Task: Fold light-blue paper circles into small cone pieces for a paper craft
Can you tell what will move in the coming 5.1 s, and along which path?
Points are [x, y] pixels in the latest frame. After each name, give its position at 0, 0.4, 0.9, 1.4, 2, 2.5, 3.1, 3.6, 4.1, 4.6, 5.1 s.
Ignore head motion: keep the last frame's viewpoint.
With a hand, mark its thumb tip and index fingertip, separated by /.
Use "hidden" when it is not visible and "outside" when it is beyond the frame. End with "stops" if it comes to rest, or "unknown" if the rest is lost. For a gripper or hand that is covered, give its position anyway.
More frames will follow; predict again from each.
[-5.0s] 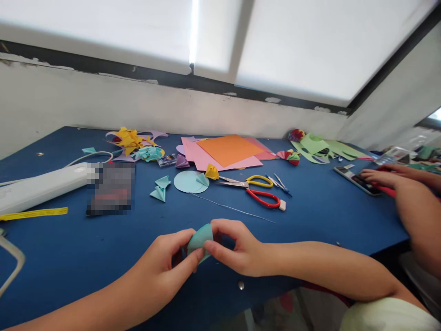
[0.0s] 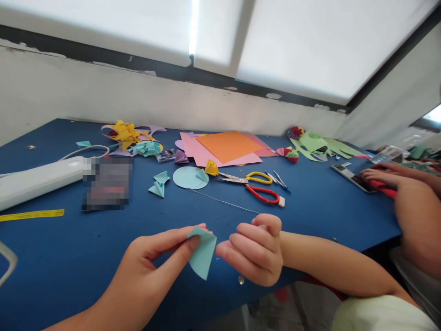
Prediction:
folded light-blue paper circle: [203, 252] [208, 254] [213, 263] [203, 279] [204, 266] [202, 242] [203, 220] [207, 223] [207, 223] [206, 230] [212, 239]
left hand: [202, 242]/[212, 233] [203, 251]/[217, 237] [205, 257]/[216, 241] [203, 252]/[207, 260] [207, 253]/[204, 265] [216, 249]/[210, 257] [194, 213]/[196, 216] [188, 235]/[205, 234] [194, 241]/[206, 237] [193, 254]/[204, 246] [194, 239]/[207, 241]
right hand: [222, 250]/[220, 254] [221, 259]/[215, 255] [218, 246]/[218, 230] [208, 258]/[211, 251] [210, 248]/[210, 245] [211, 234]/[212, 234] [213, 216]/[219, 228] [214, 221]/[220, 230] [215, 220]/[220, 231] [214, 226]/[220, 236] [222, 231]/[210, 215]

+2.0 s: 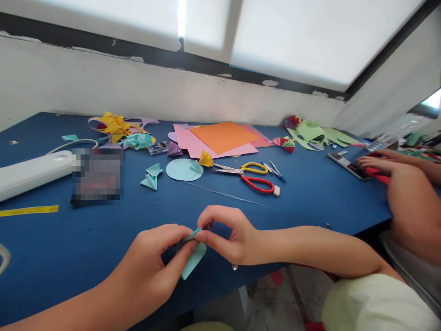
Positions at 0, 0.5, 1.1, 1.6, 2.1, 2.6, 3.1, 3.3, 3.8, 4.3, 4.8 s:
folded light-blue paper circle: [194, 256] [193, 232] [194, 211] [198, 214] [198, 213] [197, 221] [202, 229] [200, 227] [202, 241] [200, 231] [197, 226]
left hand: [198, 243]/[195, 254] [206, 239]/[201, 246] [184, 204]/[187, 207] [179, 226]/[195, 225] [184, 231]/[197, 227] [183, 245]/[195, 236] [184, 230]/[197, 231] [181, 226]/[195, 228] [186, 234]/[204, 228] [181, 243]/[195, 238] [180, 244]/[194, 239]
right hand: [200, 238]/[201, 235] [201, 224]/[203, 224] [204, 206]/[211, 218] [205, 211]/[211, 220] [206, 210]/[212, 221] [204, 216]/[211, 226] [212, 220]/[200, 205] [210, 230]/[200, 216] [209, 233]/[208, 231] [211, 247]/[204, 234] [208, 246]/[205, 228]

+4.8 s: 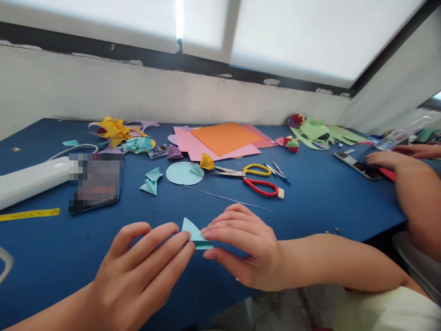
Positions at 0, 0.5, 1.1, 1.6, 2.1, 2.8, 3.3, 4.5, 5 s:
folded light-blue paper circle: [196, 236] [198, 241] [200, 247] [200, 246] [201, 248] [202, 257] [204, 246] [200, 238] [191, 236]
left hand: [178, 256]/[193, 251] [182, 251]/[193, 243] [186, 252]/[199, 249] [187, 250]/[196, 248] [185, 251]/[194, 254] [188, 255]/[189, 272] [177, 232]/[181, 244] [200, 242]/[186, 273] [196, 241]/[208, 266]
right hand: [208, 259]/[204, 240] [217, 242]/[205, 241] [212, 252]/[208, 249] [213, 245]/[209, 245] [214, 241]/[211, 241] [212, 245]/[209, 246] [218, 225]/[220, 229] [208, 218]/[208, 220] unknown

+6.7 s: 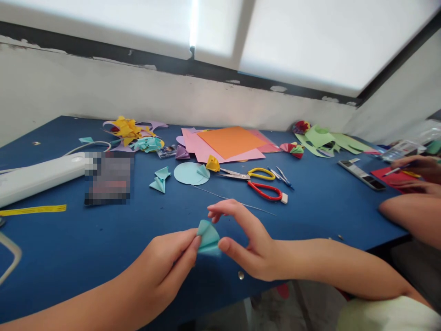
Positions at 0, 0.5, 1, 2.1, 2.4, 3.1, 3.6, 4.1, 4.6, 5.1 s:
folded light-blue paper circle: [208, 237] [212, 254] [214, 266] [215, 274] [216, 261] [210, 236] [209, 245] [205, 257] [207, 249] [206, 256]
left hand: [201, 242]/[201, 263] [207, 250]/[203, 269] [206, 251]/[198, 276] [218, 253]/[200, 280] [222, 246]/[225, 281] [211, 225]/[212, 246] [215, 237]/[211, 259] [208, 236]/[194, 258] [219, 241]/[214, 263] [222, 261]/[215, 277]
right hand: [220, 246]/[212, 214] [215, 240]/[215, 237] [211, 242]/[210, 230] [208, 244]/[215, 255] [209, 235]/[219, 248] [212, 214]/[216, 229] [207, 225]/[209, 237] [207, 234]/[209, 240] [212, 230]/[215, 242] [208, 245]/[210, 252]

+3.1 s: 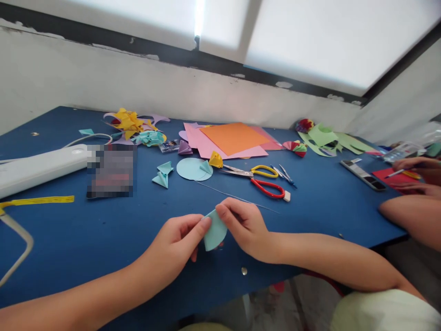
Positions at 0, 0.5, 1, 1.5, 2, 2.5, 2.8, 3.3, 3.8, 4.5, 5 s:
folded light-blue paper circle: [215, 232] [214, 240] [210, 252] [212, 244] [211, 251] [205, 230] [204, 212] [209, 220] [208, 207] [202, 214] [209, 234]
left hand: [216, 221]/[216, 242] [220, 233]/[216, 254] [213, 232]/[199, 253] [225, 237]/[219, 258] [227, 256]/[220, 273] [206, 211]/[204, 238] [208, 217]/[208, 238] [218, 233]/[213, 256] [212, 216]/[206, 230] [214, 221]/[207, 235] [201, 226]/[207, 218]
right hand: [218, 210]/[221, 225] [212, 221]/[213, 232] [213, 229]/[213, 236] [217, 226]/[220, 238] [213, 241]/[215, 247] [215, 226]/[220, 231] [214, 230]/[215, 228] [216, 221]/[216, 233] [223, 210]/[215, 204] [217, 231]/[207, 215] [218, 232]/[209, 224]

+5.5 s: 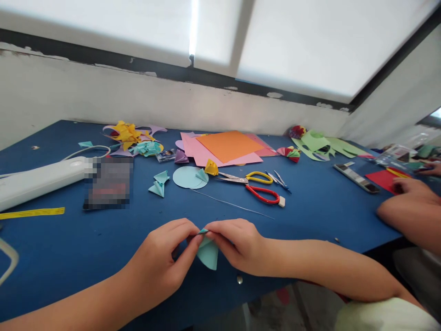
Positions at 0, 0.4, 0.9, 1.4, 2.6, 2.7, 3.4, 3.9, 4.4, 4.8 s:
folded light-blue paper circle: [208, 251] [210, 257] [207, 253] [208, 265] [199, 231] [191, 220] [199, 237] [202, 233] [201, 232] [202, 240]
left hand: [200, 237]/[202, 246] [203, 243]/[195, 260] [207, 243]/[204, 262] [200, 242]/[196, 267] [202, 228]/[187, 253] [195, 219]/[183, 243] [198, 235]/[197, 245] [188, 237]/[202, 226] [193, 232]/[197, 231] [194, 249]/[207, 243]
right hand: [213, 239]/[204, 235] [211, 240]/[204, 240] [209, 241]/[214, 252] [206, 254]/[209, 266] [214, 239]/[232, 260] [217, 237]/[216, 236] [215, 240]/[210, 238] [218, 241]/[212, 239] [218, 242]/[212, 236] [216, 244]/[210, 243]

